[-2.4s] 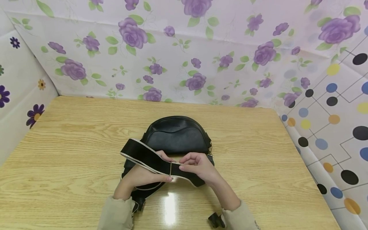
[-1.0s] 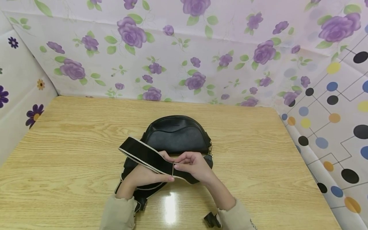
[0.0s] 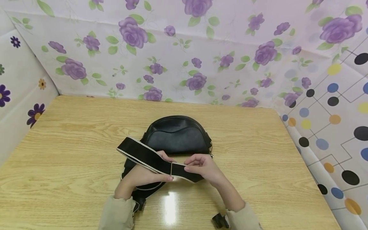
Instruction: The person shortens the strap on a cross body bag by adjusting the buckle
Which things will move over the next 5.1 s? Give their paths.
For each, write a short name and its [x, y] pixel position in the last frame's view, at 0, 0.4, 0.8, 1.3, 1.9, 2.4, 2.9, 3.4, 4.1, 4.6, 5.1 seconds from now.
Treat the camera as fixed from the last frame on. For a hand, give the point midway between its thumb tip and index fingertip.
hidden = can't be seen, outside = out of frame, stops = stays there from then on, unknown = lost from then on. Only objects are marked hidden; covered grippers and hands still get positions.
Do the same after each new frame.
right hand: [183, 165] [186, 166] [185, 165] [184, 164] [179, 163] [178, 163] [181, 165] [187, 167] [190, 166] [191, 162] [190, 162]

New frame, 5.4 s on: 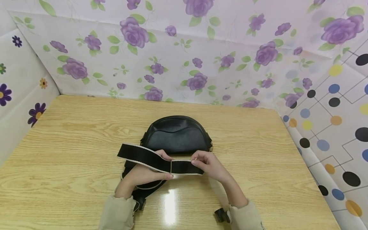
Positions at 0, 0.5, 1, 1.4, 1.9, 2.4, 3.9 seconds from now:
right hand: [189, 161] [188, 161] [185, 164] [182, 166] [182, 166] [180, 166] [185, 170]

